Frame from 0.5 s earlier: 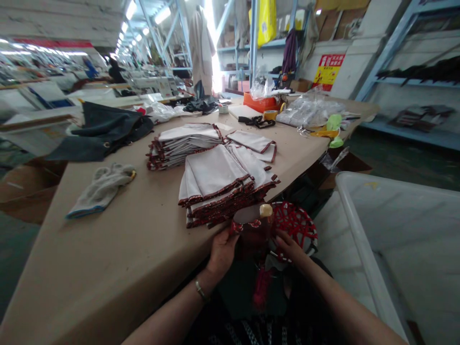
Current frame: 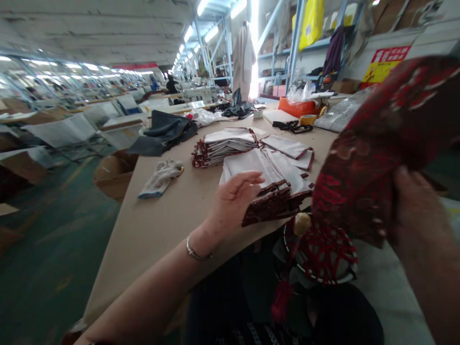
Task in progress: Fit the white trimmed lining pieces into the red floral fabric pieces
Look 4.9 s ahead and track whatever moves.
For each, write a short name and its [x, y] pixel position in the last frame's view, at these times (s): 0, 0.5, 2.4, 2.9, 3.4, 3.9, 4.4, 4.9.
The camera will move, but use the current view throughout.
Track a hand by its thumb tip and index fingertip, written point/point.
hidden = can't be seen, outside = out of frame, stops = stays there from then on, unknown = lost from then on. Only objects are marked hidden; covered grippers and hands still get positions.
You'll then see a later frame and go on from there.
red floral pouch with white lining: [248, 167] [251, 173] hidden [305, 234] [300, 229] [290, 241] [356, 150] [322, 256]
left hand: [261, 190]/[266, 179] [247, 193]/[248, 198] unknown

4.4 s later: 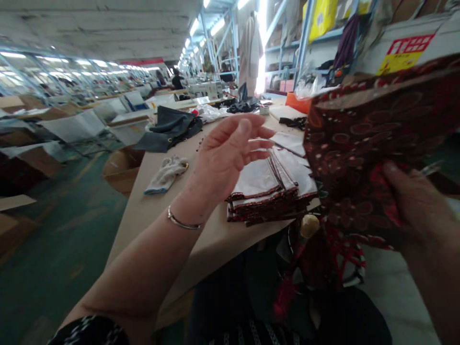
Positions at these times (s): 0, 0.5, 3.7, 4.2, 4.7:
red floral pouch with white lining: [374, 149] [329, 258] hidden hidden hidden
red floral pouch with white lining: [257, 179] [253, 174] [291, 234] [312, 246] [331, 257]
left hand: [251, 134]/[260, 138] [236, 195]/[245, 191] [276, 233]/[273, 236] [259, 198]/[261, 194] [226, 196]/[233, 192]
right hand: [373, 172]/[365, 166] [347, 241]/[351, 242] [314, 241]/[310, 240] unknown

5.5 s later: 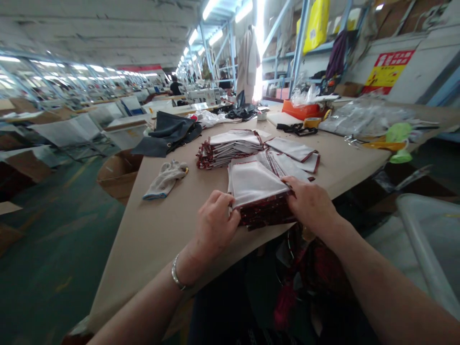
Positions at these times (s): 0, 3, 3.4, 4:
red floral pouch with white lining: [257, 184] hidden [330, 262] [323, 271]
left hand: [235, 211]/[238, 210] [245, 196]/[247, 194] [236, 199]/[243, 197] [241, 202]/[244, 206]

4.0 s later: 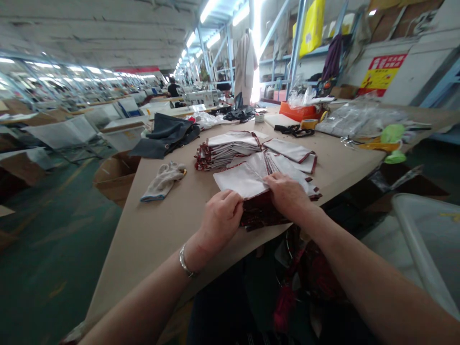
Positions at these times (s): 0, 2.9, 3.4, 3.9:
red floral pouch with white lining: [246, 179] [300, 245] [316, 255] [328, 263]
left hand: [239, 202]/[242, 207] [268, 239]/[269, 243] [264, 193]/[270, 195] [228, 195]/[232, 187]
right hand: [272, 188]/[264, 184] [314, 248]/[308, 242] unknown

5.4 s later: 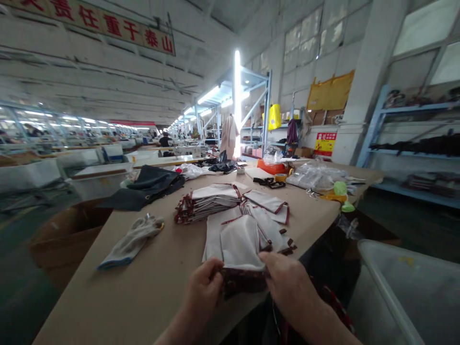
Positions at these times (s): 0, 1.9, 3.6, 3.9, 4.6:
red floral pouch with white lining: [242, 254] [297, 293] [340, 296] outside outside
left hand: [223, 272]/[224, 273] [274, 286]/[276, 285] [206, 269]/[209, 264] [214, 262]/[221, 257] [219, 264]/[225, 264]
right hand: [273, 271]/[258, 263] [296, 297]/[284, 298] [338, 296]/[339, 301] [316, 276]/[312, 263] [236, 260]/[236, 238]

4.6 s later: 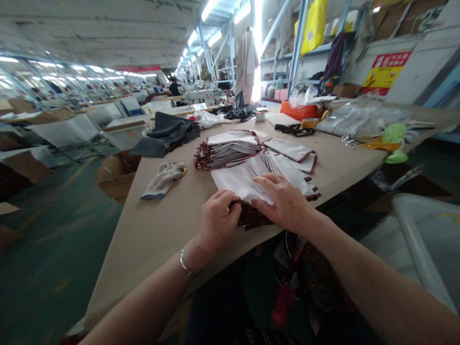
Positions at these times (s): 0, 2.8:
red floral pouch with white lining: [243, 182] [298, 227]
left hand: [235, 202]/[242, 202] [288, 236]/[294, 237]
right hand: [253, 199]/[252, 180] [322, 246]/[306, 221]

